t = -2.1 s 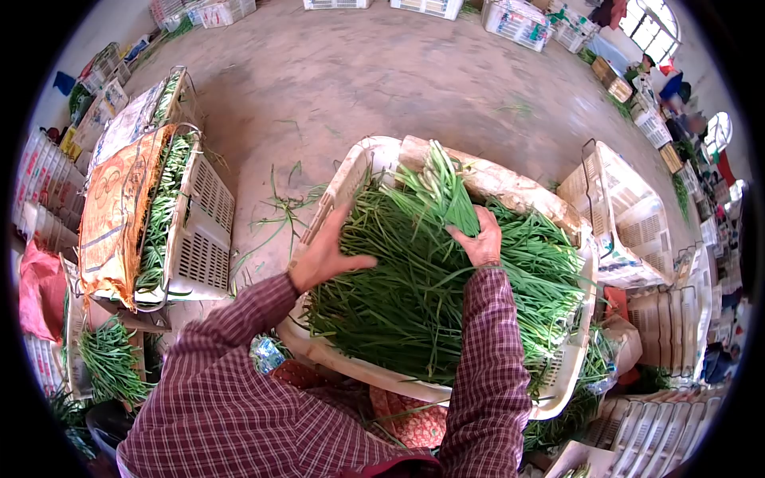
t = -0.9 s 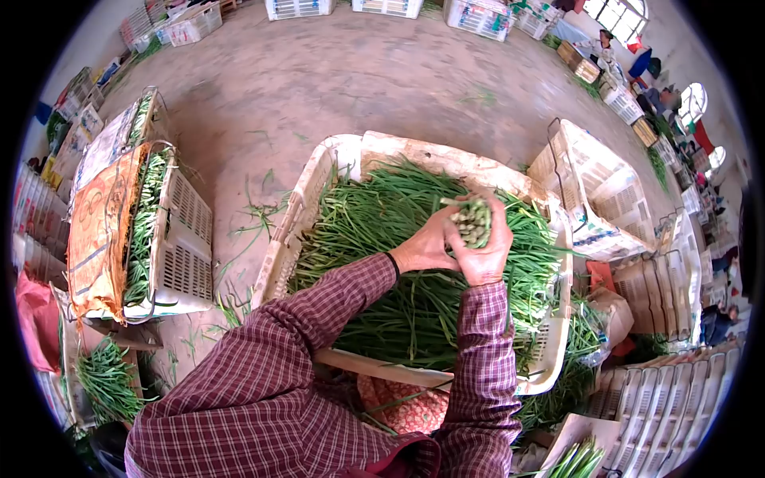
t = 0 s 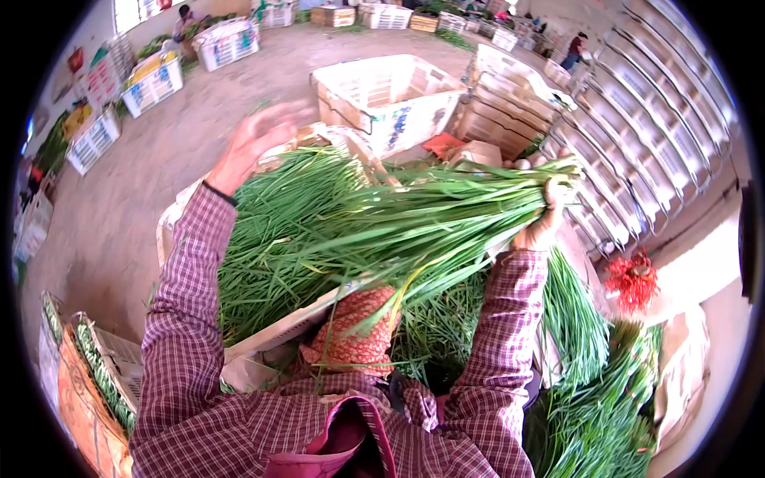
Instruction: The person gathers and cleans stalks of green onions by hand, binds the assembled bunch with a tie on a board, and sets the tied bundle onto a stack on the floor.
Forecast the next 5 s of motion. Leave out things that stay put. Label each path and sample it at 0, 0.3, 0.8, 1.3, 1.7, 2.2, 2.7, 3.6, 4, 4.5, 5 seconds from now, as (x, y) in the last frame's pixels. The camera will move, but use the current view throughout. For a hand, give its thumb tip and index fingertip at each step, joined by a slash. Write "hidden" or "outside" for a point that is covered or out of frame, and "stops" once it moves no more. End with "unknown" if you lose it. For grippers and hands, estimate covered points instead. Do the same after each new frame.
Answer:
bunch of green onions: (442, 221) (478, 275) (490, 294) (483, 295) (470, 288) (445, 275) (420, 275) (461, 254) (459, 259) (457, 257) (437, 242)
small handful of green onions: hidden hidden hidden hidden (507, 304) (529, 302) (572, 301) (509, 275) (516, 286) (526, 292) (572, 308)
left hand: (293, 128)/(306, 109) (452, 261)/(466, 257) (435, 364)/(451, 341) (439, 353)/(450, 340) (442, 365)/(449, 329) (409, 331)/(417, 325) (369, 340)/(380, 316) (461, 305)/(461, 288) (462, 311)/(463, 295) (450, 297)/(451, 287) (412, 309)/(428, 276)
right hand: (551, 187)/(562, 151) (575, 244)/(573, 196) (561, 252)/(522, 231) (515, 313)/(511, 271) (481, 306)/(495, 271) (522, 302)/(511, 291) (572, 295)/(572, 288) (506, 276)/(508, 262) (507, 293)/(505, 281) (534, 276)/(536, 277) (596, 270)/(587, 264)

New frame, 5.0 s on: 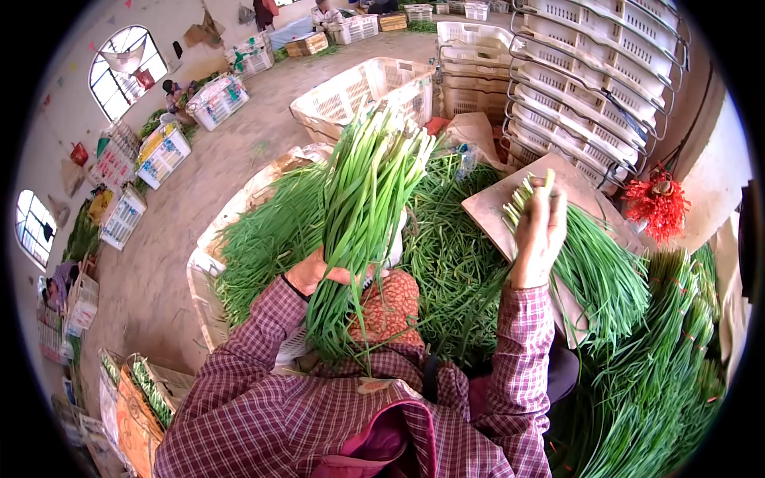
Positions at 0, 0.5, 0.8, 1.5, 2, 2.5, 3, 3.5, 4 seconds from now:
bunch of green onions: (362, 215) (360, 229) (356, 237) (355, 246) (363, 249) (353, 244) (358, 246) (357, 258) (356, 260)
small handful of green onions: (526, 245) (533, 216) (533, 221) (517, 223) (460, 226) (496, 236) (500, 236) (538, 239) (450, 263)
left hand: (350, 281)/(368, 250) (344, 293)/(366, 264) (321, 300)/(355, 274) (327, 312)/(354, 283) (330, 318)/(360, 294) (311, 312)/(338, 299) (311, 318)/(337, 314) (297, 317)/(318, 318) (292, 319)/(318, 311)
right hand: (541, 190)/(530, 186) (533, 188)/(531, 185) (525, 207)/(535, 199) (512, 210)/(517, 205) (435, 214)/(437, 209) (473, 224)/(480, 215) (478, 231)/(490, 215) (525, 227)/(524, 225) (437, 267)/(442, 246)

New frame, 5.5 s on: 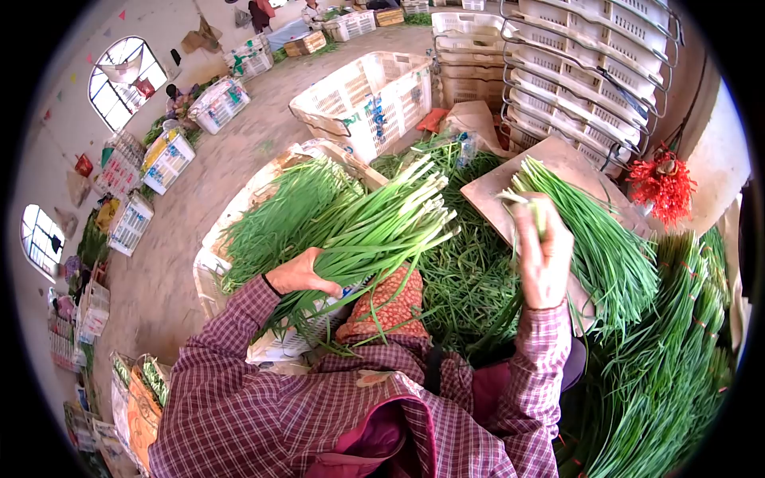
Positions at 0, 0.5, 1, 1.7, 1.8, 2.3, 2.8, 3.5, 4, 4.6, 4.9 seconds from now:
bunch of green onions: (365, 239) (377, 247) (376, 239) (374, 250) (369, 250) (363, 249) (344, 236) (355, 240) (357, 223) (371, 237) (365, 241)
small handful of green onions: (526, 233) (469, 214) (505, 212) (487, 210) (507, 207) (453, 217) (534, 237) (472, 211) (447, 243) (496, 257) (502, 310)
left hand: (341, 296)/(351, 262) (347, 290)/(356, 260) (335, 269)/(334, 236) (326, 271)/(345, 230) (325, 270)/(343, 229) (318, 261)/(348, 226) (294, 257)/(320, 218) (304, 258)/(329, 221) (323, 266)/(323, 233) (354, 292)/(362, 261) (353, 294)/(359, 267)
right hand: (521, 204)/(515, 202) (464, 215)/(474, 206) (488, 208)/(499, 197) (471, 214)/(478, 206) (495, 209)/(504, 202) (448, 227)/(458, 219) (541, 231)/(549, 228) (475, 215)/(487, 215) (426, 230)/(429, 235) (560, 214)/(548, 217) (620, 243)/(604, 239)

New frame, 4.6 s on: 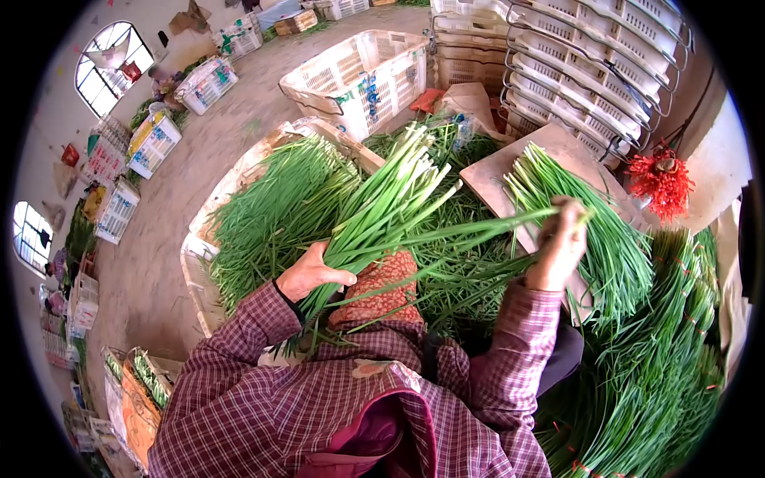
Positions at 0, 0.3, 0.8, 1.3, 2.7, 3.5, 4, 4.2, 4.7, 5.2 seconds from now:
bunch of green onions: (371, 221) (364, 226) (370, 230) (345, 230) (356, 227) (365, 229) (363, 232) (346, 235) (359, 230) (363, 229)
small handful of green onions: (502, 245) (505, 299) (439, 276) (484, 288) (402, 262) (421, 277) (464, 284) (501, 276) (420, 271) (423, 287)
left hand: (353, 280)/(360, 247) (351, 282)/(358, 253) (364, 290)/(372, 255) (346, 269)/(355, 263) (360, 282)/(362, 271) (361, 281)/(363, 267) (358, 274)/(362, 265) (351, 272)/(354, 262) (358, 278)/(363, 266) (362, 283)/(369, 266)
right hand: (569, 205)/(556, 207) (625, 238)/(609, 232) (433, 180)/(427, 173) (640, 199)/(617, 189) (378, 239)/(381, 211) (390, 226)/(396, 223) (486, 200)/(472, 203) (493, 201)/(490, 193) (411, 226)/(415, 217) (402, 221)/(408, 213)

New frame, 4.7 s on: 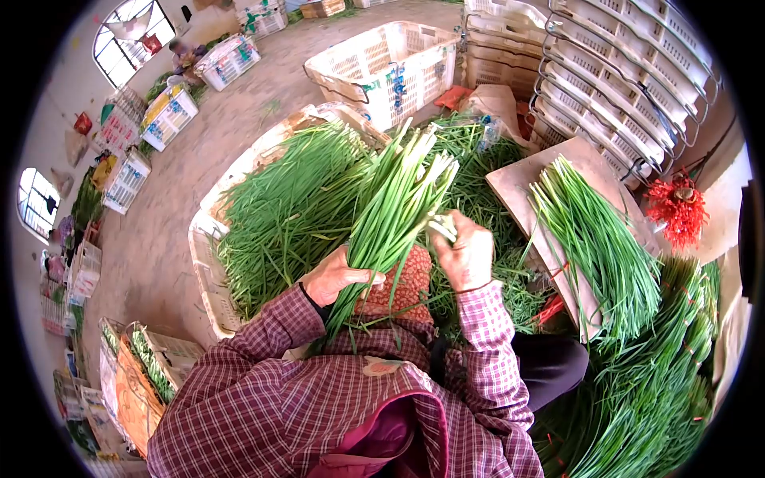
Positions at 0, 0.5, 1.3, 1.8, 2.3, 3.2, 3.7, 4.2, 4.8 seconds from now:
bunch of green onions: (385, 227) (390, 226) (382, 226) (377, 214) (459, 237) (444, 274) (426, 270) (427, 280) (406, 265)
small handful of green onions: (442, 275) (447, 293) (530, 309) (564, 318) hidden hidden hidden hidden (455, 284)
left hand: (380, 276)/(386, 265) (384, 282)/(392, 265) (373, 286)/(385, 257) (372, 269)/(382, 253) (440, 307)/(451, 282) (376, 246)/(407, 220) (426, 211)/(436, 194) (431, 221)/(436, 201) (421, 206)/(420, 196)
right hand: (438, 228)/(443, 219) (433, 223)/(439, 215) (625, 229)/(614, 225) (615, 235)/(610, 235) (528, 206)/(493, 191) (488, 229)/(454, 203) (439, 233)/(439, 204) (432, 236)/(439, 213) (428, 234)/(434, 217)

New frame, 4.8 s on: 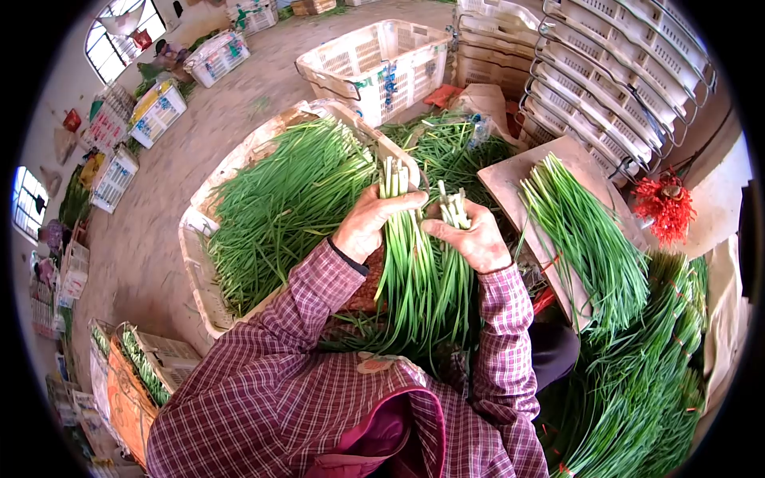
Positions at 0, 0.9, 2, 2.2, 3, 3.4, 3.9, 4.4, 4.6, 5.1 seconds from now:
bunch of green onions: (406, 257) (392, 258) (392, 258) (391, 258) (386, 254) (380, 256) (405, 249) (408, 263) (407, 265) (410, 274)
small handful of green onions: (454, 275) (456, 272) (452, 263) (453, 262) (432, 269) (449, 259) hidden hidden hidden hidden
left hand: (421, 199)/(420, 189) (419, 217)/(421, 203) (423, 214)/(424, 200) (419, 209)/(421, 198) (395, 183)/(405, 180) (397, 192)/(405, 192) (413, 189)/(427, 174) (422, 237)/(441, 204) (421, 247)/(446, 206) (393, 221)/(420, 202)
right hand: (427, 226)/(432, 210) (442, 219)/(446, 202) (431, 201)/(432, 194) (441, 201)/(442, 196) (397, 212)/(410, 203) (449, 188)/(450, 188) (417, 160)/(418, 148) (437, 158)/(445, 178) (480, 144)/(479, 161) (398, 205)/(398, 187)

